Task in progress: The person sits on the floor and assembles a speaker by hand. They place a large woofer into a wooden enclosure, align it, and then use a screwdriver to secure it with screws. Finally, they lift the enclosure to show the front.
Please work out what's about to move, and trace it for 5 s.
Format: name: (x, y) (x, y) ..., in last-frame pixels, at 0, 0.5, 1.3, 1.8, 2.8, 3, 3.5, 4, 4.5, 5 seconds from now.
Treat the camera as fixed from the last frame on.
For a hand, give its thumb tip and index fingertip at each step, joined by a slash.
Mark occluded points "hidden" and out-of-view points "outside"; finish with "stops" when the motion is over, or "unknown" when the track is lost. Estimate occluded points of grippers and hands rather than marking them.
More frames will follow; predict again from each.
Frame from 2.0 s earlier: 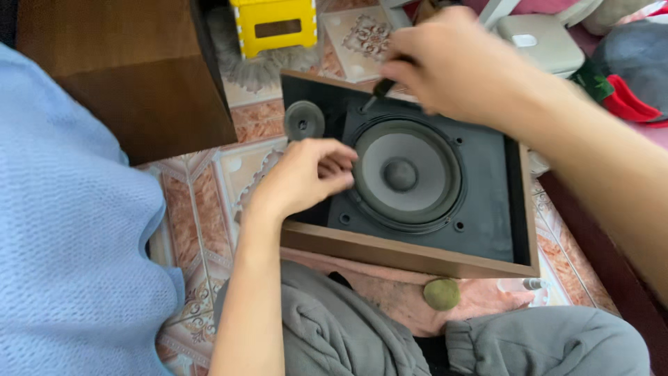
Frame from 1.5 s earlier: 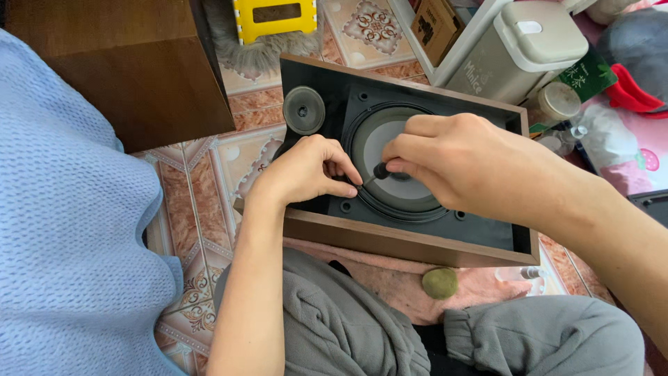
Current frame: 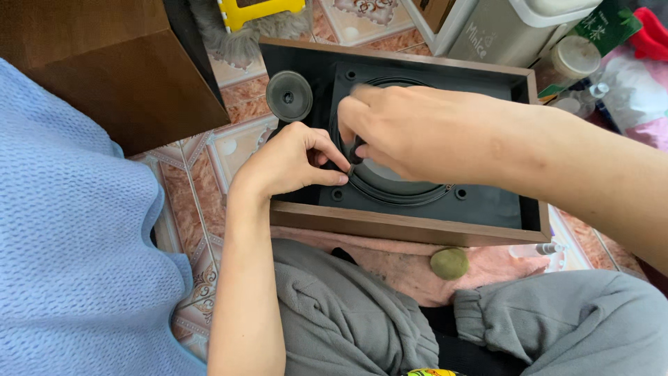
black-handled screwdriver: (357, 153) (357, 162) (356, 157) (352, 161) (358, 153) (461, 145) (483, 176) (484, 178) (480, 175) (471, 165)
left hand: (346, 183)/(349, 173) (348, 183)/(351, 174) (346, 181)/(348, 176) (345, 184)/(348, 172) (341, 183)/(348, 149) (370, 167)/(368, 152) (445, 214)/(454, 188) (443, 208)/(451, 189) stops
right hand: (363, 157)/(361, 144) (364, 158)/(374, 159) (362, 154)/(342, 147) (381, 151)/(366, 158) (363, 153)/(390, 148) (469, 152)/(467, 142) (497, 181)/(487, 174) (492, 183)/(511, 178) (485, 179)/(520, 173) (466, 174)/(505, 171)

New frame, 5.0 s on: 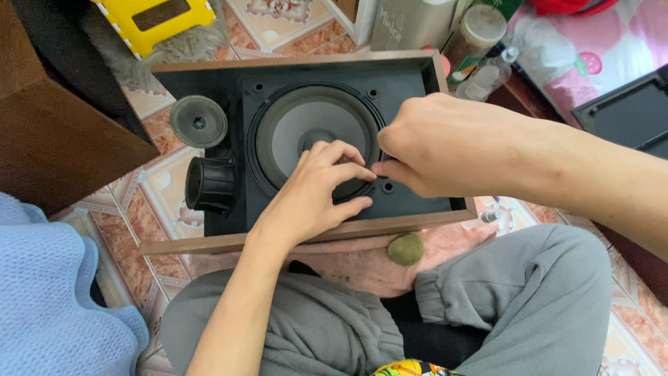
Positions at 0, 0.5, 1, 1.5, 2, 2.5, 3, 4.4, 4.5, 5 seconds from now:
wooden speaker enclosure with woofer: (313, 148) (313, 148) (313, 148) (313, 148) (313, 148) (313, 148) (313, 148) (310, 155) (307, 156) (296, 156)
black-handled screwdriver: (382, 159) (397, 65) (377, 66) (375, 67) (369, 63) (275, 65) (265, 62) (460, 182) (459, 185) (461, 190)
left hand: (369, 205)/(375, 182) (254, 128)/(258, 108) (248, 142)/(256, 99) (250, 142)/(256, 99) (251, 146)/(253, 96) (261, 142)/(248, 91) (261, 143)/(248, 89) (188, 209)/(190, 206) (194, 217)/(197, 219) (181, 229)/(190, 227)
right hand: (378, 169)/(416, 158) (404, 63)/(401, 55) (381, 62)/(385, 54) (379, 63)/(387, 55) (369, 60)/(393, 47) (274, 64)/(280, 48) (259, 65)/(285, 55) (466, 198)/(471, 198) (462, 201)/(469, 199) (503, 118)/(476, 95)

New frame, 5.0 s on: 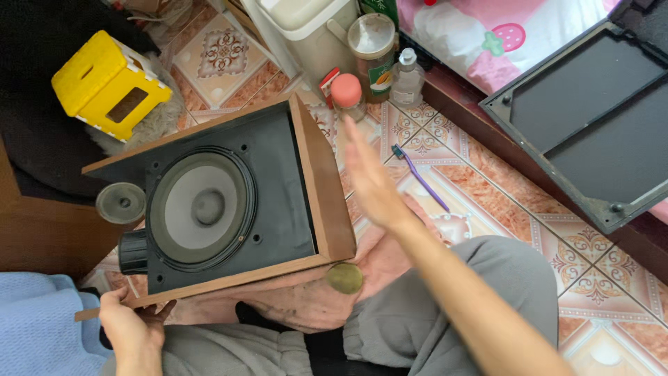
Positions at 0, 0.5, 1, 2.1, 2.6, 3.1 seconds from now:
wooden speaker enclosure with woofer: (221, 207) (216, 206) (211, 211) (115, 161) outside (93, 192)
left hand: (124, 291)/(132, 288) (126, 293)/(124, 302) (135, 280)/(142, 281) outside outside (11, 230)/(13, 208)
right hand: (349, 148)/(347, 119) (313, 125)/(301, 100) (288, 172)/(328, 170) (273, 217)/(261, 214) (249, 176)/(257, 159) (192, 183)/(192, 137)

